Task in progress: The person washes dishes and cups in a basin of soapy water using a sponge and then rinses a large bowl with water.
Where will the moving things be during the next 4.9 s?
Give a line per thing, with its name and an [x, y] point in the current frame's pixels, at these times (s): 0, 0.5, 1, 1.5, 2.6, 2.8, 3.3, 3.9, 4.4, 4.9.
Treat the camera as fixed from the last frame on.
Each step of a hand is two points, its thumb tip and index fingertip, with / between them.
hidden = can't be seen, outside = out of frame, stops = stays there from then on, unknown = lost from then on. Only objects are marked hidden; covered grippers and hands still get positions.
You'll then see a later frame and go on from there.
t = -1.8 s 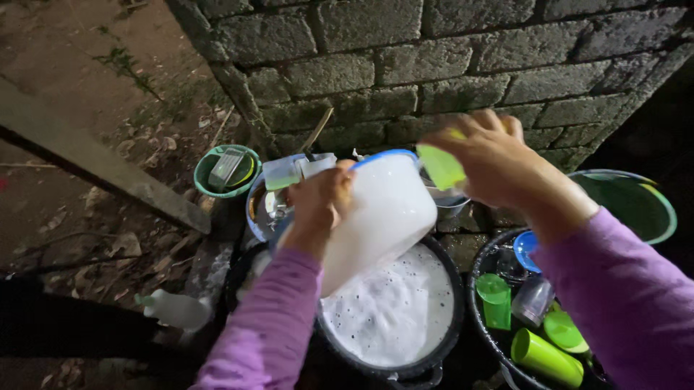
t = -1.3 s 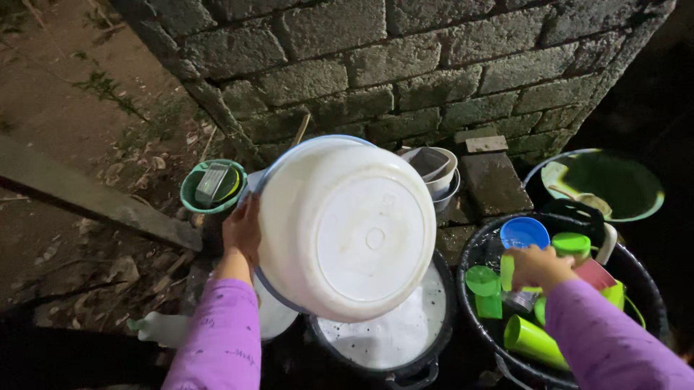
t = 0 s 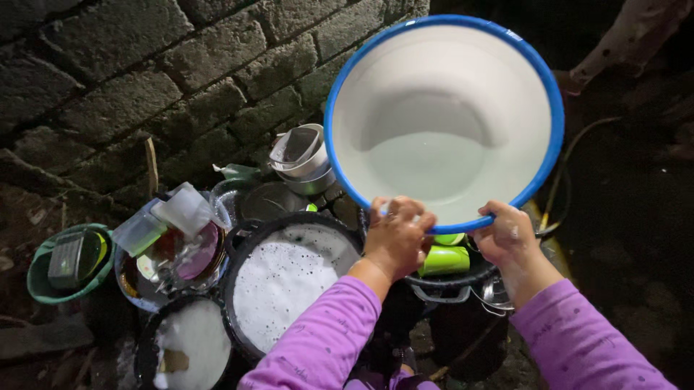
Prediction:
large white bowl with blue rim: [442, 125] [424, 165] [440, 178] [461, 178] [495, 188] [510, 190] [517, 185] [553, 188] [568, 199] [560, 199]
translucent lime green cup: [389, 258] [389, 258] [389, 258] [384, 253] [394, 250] [377, 214] [468, 196] [507, 194] [500, 217] [501, 212]
lime green mug: [445, 260] [445, 260] [445, 260] [445, 260] [445, 260] [445, 260] [445, 260] [445, 260] [445, 260] [432, 252]
left hand: [421, 243]/[429, 224] [362, 274]/[356, 257] [380, 274]/[370, 255] [387, 273]/[384, 253] [396, 239]/[389, 239] [391, 226]/[365, 203] [451, 210]/[459, 178] [400, 266]/[396, 246] [428, 254]/[412, 239] [423, 254]/[414, 235]
right hand: [483, 206]/[485, 207] [452, 239]/[454, 231] [456, 255]/[459, 246] [466, 254]/[460, 246] [498, 266]/[495, 256] [508, 268]/[504, 259] [515, 262]/[518, 257] [543, 269]/[544, 254] [553, 279]/[560, 263] [549, 278]/[551, 264]

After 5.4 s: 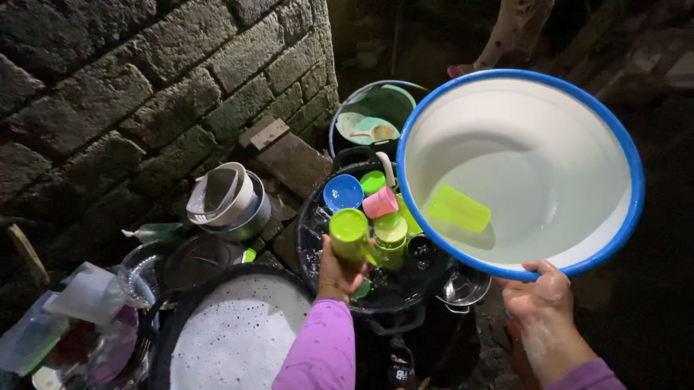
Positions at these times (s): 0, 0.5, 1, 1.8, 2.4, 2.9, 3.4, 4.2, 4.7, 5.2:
large white bowl with blue rim: [519, 174] [503, 181] [453, 187] [375, 134] [267, 170] [251, 201] [229, 203] [250, 225] [247, 205] [247, 208]
translucent lime green cup: [459, 209] [455, 219] [439, 236] [376, 197] [284, 224] [268, 246] [254, 250] [255, 282] [268, 256] [279, 237]
lime green mug: [350, 237] [404, 164] [433, 175] [325, 149] [217, 199] [204, 231] [184, 235] [192, 246] [189, 232] [194, 240]
translucent lime green cup: hidden hidden hidden hidden hidden hidden [367, 217] [262, 220] [243, 214] [247, 219]
left hand: [324, 233]/[351, 229] [367, 153]/[384, 145] [402, 151]/[380, 173] [311, 217]/[318, 217] [232, 268]/[242, 256] [224, 292]/[232, 280] [211, 292]/[224, 282] [206, 307]/[225, 301] [210, 294]/[229, 290] [218, 288]/[231, 279]
right hand: [525, 263]/[522, 249] [517, 262]/[516, 259] [511, 256]/[510, 250] [436, 250]/[426, 249] [341, 289]/[343, 288] [327, 262]/[325, 253] [372, 210]/[372, 196] [265, 222]/[253, 190] [298, 263]/[278, 224] [291, 243]/[261, 209]

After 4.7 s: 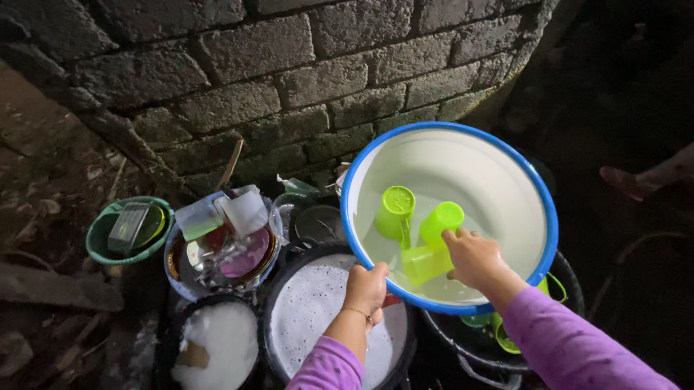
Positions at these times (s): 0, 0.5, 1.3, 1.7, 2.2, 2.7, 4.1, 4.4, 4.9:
large white bowl with blue rim: [449, 218] [444, 218] [395, 197] [379, 212] [387, 214] [396, 215] [440, 231] [446, 235] [439, 226]
translucent lime green cup: [427, 261] [458, 255] [406, 206] [394, 216] [400, 219] [406, 221] [443, 239] [442, 255] [441, 236]
lime green mug: [395, 212] [393, 220] [359, 214] [350, 226] [357, 226] [362, 227] [393, 234] [397, 239] [467, 165]
small pink cup: [529, 257] [529, 257] [529, 257] [529, 257] [532, 244] [513, 252] [465, 199] [501, 222] [494, 228]
left hand: [386, 266]/[394, 271] [392, 265]/[398, 263] [365, 269]/[369, 260] [356, 287]/[354, 276] [363, 288]/[360, 277] [366, 289]/[363, 279] [393, 292]/[394, 282] [400, 295]/[397, 280] [395, 290]/[396, 279]
right hand: [451, 281]/[449, 242] [467, 265]/[454, 225] [494, 277]/[492, 268] [463, 333]/[452, 310] [488, 271]/[492, 253] [493, 272]/[509, 256] [444, 208]/[449, 173] [402, 247]/[383, 212] [478, 175]/[468, 138]

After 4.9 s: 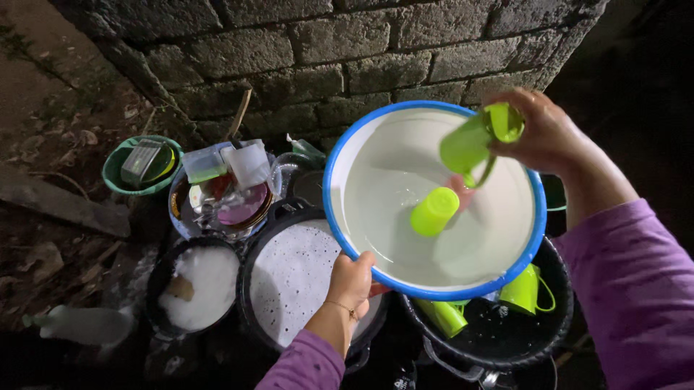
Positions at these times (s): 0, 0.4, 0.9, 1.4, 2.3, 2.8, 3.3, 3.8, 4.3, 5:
large white bowl with blue rim: [434, 200] [421, 191] [367, 189] [368, 196] [395, 196] [405, 197] [357, 201] [342, 210] [380, 209] [405, 205]
translucent lime green cup: [434, 211] [424, 210] [379, 205] [378, 211] [401, 213] hidden hidden hidden hidden hidden
lime green mug: [478, 139] [457, 190] [405, 181] [404, 189] [433, 191] [442, 189] [395, 193] [380, 198] [417, 201] [446, 200]
lime green mug: [445, 315] [445, 315] [430, 290] [434, 280] [556, 202] [405, 219] [374, 215] [367, 218] [401, 219] [429, 223]
lime green mug: [523, 289] [523, 289] [523, 289] [523, 289] [523, 289] [522, 285] [522, 282] [509, 281] [494, 291] [552, 270]
left hand: [372, 255]/[377, 246] [365, 254]/[371, 243] [326, 259]/[328, 249] [322, 265]/[323, 252] [348, 256]/[348, 239] [351, 259]/[353, 241] [317, 269]/[316, 255] [307, 278]/[303, 265] [337, 272]/[337, 262] [359, 266]/[358, 251]
right hand: [488, 152]/[486, 108] [520, 152]/[529, 133] [429, 316]/[438, 285] [423, 298]/[433, 270] [558, 216]/[580, 191] [421, 190]/[435, 172] [491, 288]/[502, 286] [489, 277]/[538, 305] [485, 292]/[488, 301] [534, 287]/[546, 282]

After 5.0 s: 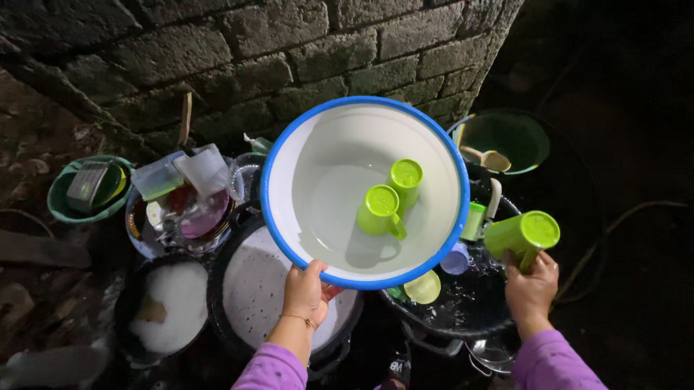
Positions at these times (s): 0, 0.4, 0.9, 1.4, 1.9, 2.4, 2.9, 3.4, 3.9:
large white bowl with blue rim: [364, 193] [377, 203] [374, 199] [325, 190] [339, 197] [350, 185] [332, 185] [321, 192] [329, 199]
lime green mug: [404, 182] [416, 195] [419, 213] [379, 207] [392, 217] [406, 205] [389, 198] [376, 204] [379, 212]
lime green mug: [380, 210] [386, 220] [379, 225] [340, 213] [352, 220] [365, 209] [351, 205] [338, 212] [343, 218]
lime green mug: [522, 237] [505, 128] [400, 172] [347, 167] [361, 174] [373, 164] [354, 161] [341, 169] [348, 174]
lavender blue cup: [455, 259] [455, 259] [455, 259] [455, 259] [480, 252] [513, 238] [513, 230] [492, 257] [492, 270]
left hand: [324, 264]/[323, 248] [328, 270]/[328, 252] [315, 266]/[313, 248] [284, 269]/[285, 253] [294, 270]/[295, 254] [307, 260]/[305, 244] [300, 257]/[300, 243] [288, 267]/[288, 253] [293, 269]/[292, 257]
right hand: [507, 257]/[518, 249] [517, 150]/[510, 139] [422, 184]/[425, 167] [487, 246]/[493, 244] [479, 257]/[506, 242] [520, 242]/[541, 217] [526, 223]/[547, 203] [505, 244]/[525, 243] [449, 249]/[468, 242]

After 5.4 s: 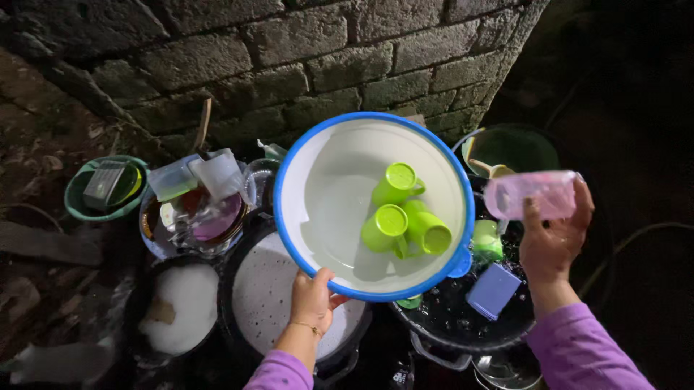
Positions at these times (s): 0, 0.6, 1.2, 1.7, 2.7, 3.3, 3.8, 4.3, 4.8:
large white bowl with blue rim: [374, 206] [394, 219] [367, 209] [368, 204] [402, 209] [339, 197] [314, 205] [321, 204] [344, 203]
lime green mug: [426, 227] [443, 250] [420, 225] [425, 221] [454, 241] [396, 214] [370, 217] [376, 219] [397, 222]
lime green mug: [385, 227] [409, 235] [380, 228] [383, 224] [419, 225] [359, 218] [336, 224] [341, 225] [362, 225]
lime green mug: [396, 184] [418, 200] [390, 184] [396, 178] [428, 188] [365, 173] [341, 180] [347, 181] [370, 181]
lavender blue cup: [493, 290] [493, 290] [505, 290] [499, 290] [372, 227] [322, 237] [298, 246] [303, 245] [321, 242]
translucent pink cup: [531, 196] [349, 248] [338, 236] [339, 232] hidden hidden hidden hidden hidden
small blue bowl: [461, 263] [461, 263] [461, 263] [461, 263] hidden [434, 277] [459, 258] [478, 281] [499, 300]
left hand: [331, 273]/[326, 254] [340, 280]/[341, 264] [325, 280]/[321, 265] [324, 275]/[322, 262] [347, 271]/[344, 254] [303, 274]/[300, 259] [281, 283]/[277, 272] [286, 281]/[285, 271] [302, 279]/[299, 267]
right hand: [524, 202]/[570, 180] [354, 265]/[336, 211] [478, 285]/[511, 268] [483, 280]/[513, 301] [361, 257]/[378, 217] [442, 296]/[436, 275] [451, 283]/[460, 262] [442, 303]/[485, 283] [452, 296]/[476, 288]

